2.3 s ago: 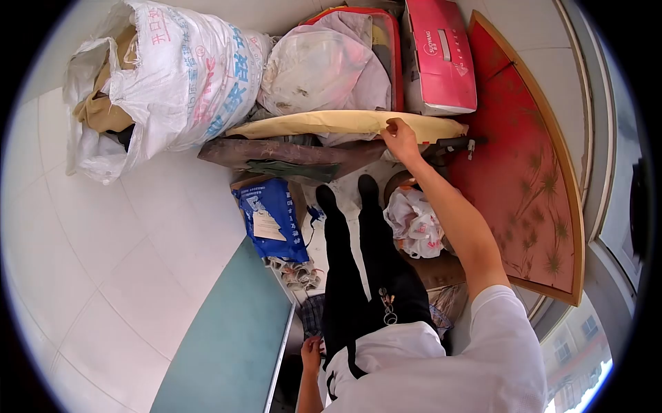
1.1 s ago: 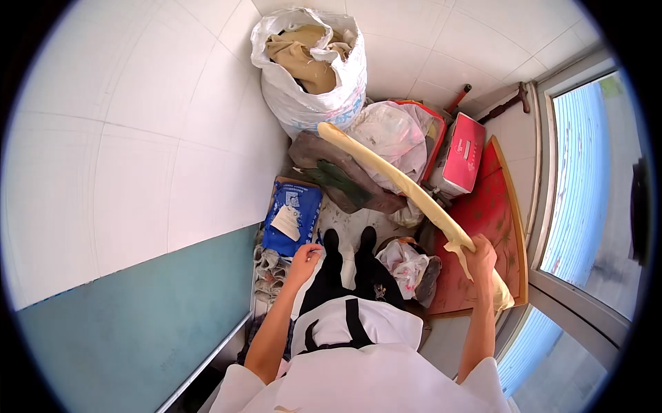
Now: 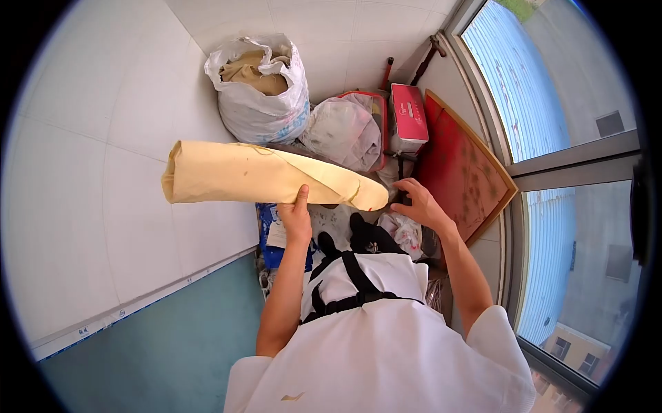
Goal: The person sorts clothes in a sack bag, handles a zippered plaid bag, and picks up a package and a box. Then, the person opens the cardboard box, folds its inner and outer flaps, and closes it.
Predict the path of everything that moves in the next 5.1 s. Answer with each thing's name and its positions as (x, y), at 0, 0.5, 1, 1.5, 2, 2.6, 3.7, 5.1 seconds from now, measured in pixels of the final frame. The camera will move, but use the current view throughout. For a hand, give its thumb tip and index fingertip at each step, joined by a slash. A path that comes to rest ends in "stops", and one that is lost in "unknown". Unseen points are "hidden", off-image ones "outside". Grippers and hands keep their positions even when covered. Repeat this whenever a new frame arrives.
long yellow paper-wrapped package: (277, 177) (354, 188) (263, 190) (269, 213) (274, 201) (275, 210) (266, 216) (270, 138)
pink and white cardboard box with handle: (408, 118) (408, 118) (408, 118) (408, 118) (408, 117) (409, 121) (411, 116) (433, 146)
left hand: (304, 186)/(302, 178) (350, 163)/(351, 154) (300, 155)/(290, 154) (269, 199)/(259, 204) (277, 185)/(267, 192) (283, 192)/(275, 197) (270, 197)/(263, 200) (306, 106)/(296, 106)
right hand: (395, 207)/(396, 185) (369, 168)/(368, 143) (392, 142)/(392, 140) (404, 119)/(398, 116) (405, 113)/(411, 112) (408, 113)/(416, 114) (418, 102)/(419, 105) (449, 139)/(453, 143)

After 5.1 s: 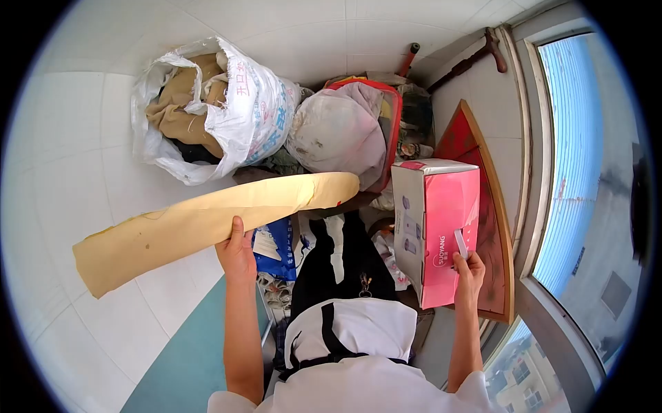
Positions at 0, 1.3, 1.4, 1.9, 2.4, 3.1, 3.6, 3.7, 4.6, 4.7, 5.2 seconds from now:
long yellow paper-wrapped package: (215, 219) (296, 266) stops
pink and white cardboard box with handle: (439, 229) (364, 232) (337, 239) (251, 308) (239, 303) (244, 269) (243, 282) (244, 284) (245, 279) stops
left hand: (235, 218)/(228, 205) outside outside outside (277, 392)/(271, 386) (306, 361)/(304, 356) (276, 324)/(274, 320) (272, 314)/(271, 310) (254, 279)/(260, 277) stops
right hand: (457, 253)/(458, 262) (388, 249)/(400, 255) (361, 252)/(373, 255) (252, 303)/(257, 301) (235, 295)/(233, 288) (236, 261)/(230, 259) (249, 278)/(242, 275) stops

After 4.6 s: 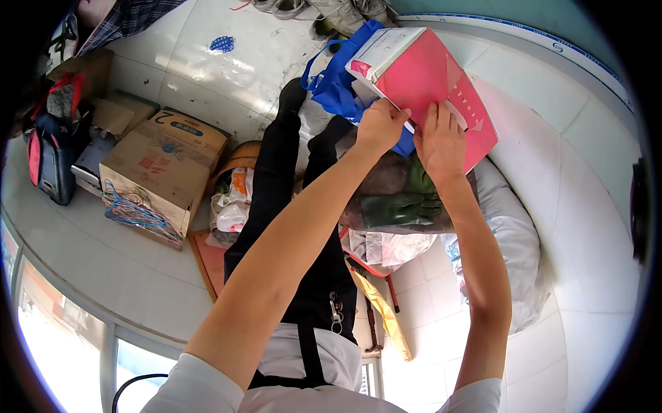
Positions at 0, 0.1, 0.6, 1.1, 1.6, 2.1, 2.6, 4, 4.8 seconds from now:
left hand: (408, 112)/(396, 113) (407, 112)/(395, 111) (404, 114)/(393, 109) (414, 145)/(414, 136) (431, 151)/(421, 150) (426, 141)/(422, 137) (424, 140)/(422, 138) (437, 155)/(433, 133) (438, 148)/(426, 132)
right hand: (422, 129)/(435, 103) (424, 128)/(436, 104) (428, 125)/(434, 111) (450, 168)/(450, 167) (446, 156)/(464, 139) (449, 154)/(472, 131) (444, 153)/(463, 123) (452, 148)/(467, 139) (450, 157)/(473, 133)

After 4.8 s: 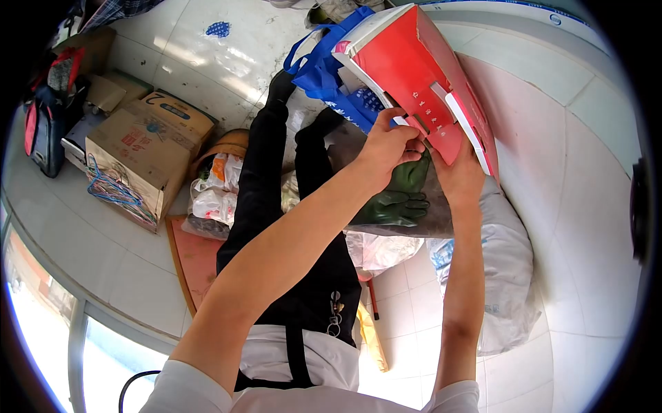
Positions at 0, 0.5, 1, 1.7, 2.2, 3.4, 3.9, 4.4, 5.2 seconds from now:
pink and white cardboard box with handle: (416, 83) (416, 85) (408, 81) (416, 79) (428, 80) (433, 80) (425, 90) (423, 89) (416, 91)
left hand: (419, 130)/(408, 115) (403, 120)/(388, 112) (395, 110)/(390, 98) (396, 114)/(389, 106) (430, 71)/(439, 54) (422, 149)/(432, 130) (347, 172)/(351, 163) (391, 98)/(414, 76) (384, 70)/(388, 27)
right hand: (436, 147)/(463, 120) (457, 138)/(471, 124) (427, 110)/(448, 95) (479, 95)/(488, 79) (474, 101)/(477, 85) (483, 120)/(482, 129) (469, 110)/(467, 109) (463, 96)/(460, 103) (445, 106)/(460, 91)

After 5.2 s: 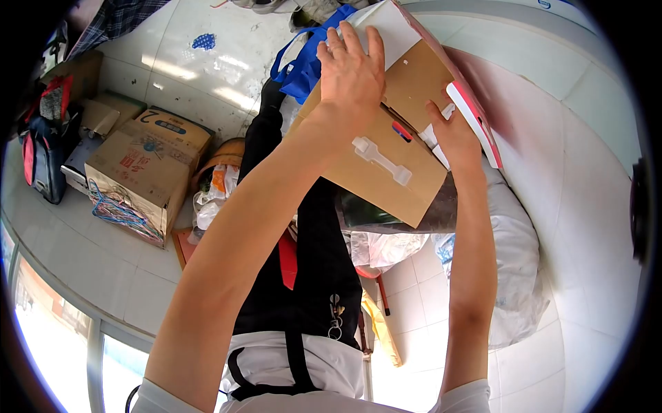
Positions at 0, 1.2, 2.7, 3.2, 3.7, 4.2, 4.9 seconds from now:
pink and white cardboard box with handle: (403, 91) (413, 121) (412, 133) (432, 125) (444, 133) (410, 100) (374, 94)
left hand: (368, 73)/(367, 28) (392, 108)/(429, 107) (417, 120)/(438, 114) (469, 107)/(479, 95) (393, 134)/(392, 138) (304, 124)/(303, 111) (291, 126)/(293, 115)
right hand: (435, 104)/(450, 86) (423, 125)/(419, 133) (443, 137)/(457, 137) (462, 150)/(466, 153) (444, 182)/(452, 178) (413, 140)/(431, 121) (385, 93)/(395, 90)

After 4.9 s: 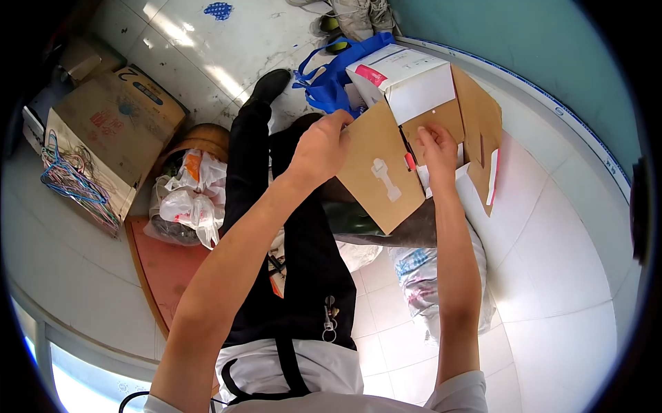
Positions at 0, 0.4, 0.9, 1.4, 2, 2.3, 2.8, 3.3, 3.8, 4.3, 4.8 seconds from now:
pink and white cardboard box with handle: (419, 129) (421, 119) (428, 117) (421, 119) (424, 124) (424, 123) (423, 124) (422, 125) (428, 131) (419, 130) (419, 129)
left hand: (345, 133)/(346, 124) (345, 132)/(343, 118) (416, 76)/(393, 81) (407, 72)/(379, 77) (403, 68)/(379, 74) (404, 68)/(379, 75) (405, 72)/(380, 76) (409, 76)/(385, 80) (405, 97)/(390, 95) (404, 156)/(411, 138) (384, 156)/(408, 129)
right hand: (420, 129)/(423, 127) (439, 93)/(431, 95) (461, 100)/(460, 89) (438, 111)/(442, 96) (423, 106)/(411, 87) (418, 101)/(417, 90) (407, 106)/(423, 101) (416, 112)/(427, 106) (438, 126)/(447, 113) (424, 154)/(445, 135) (424, 149)/(443, 133)

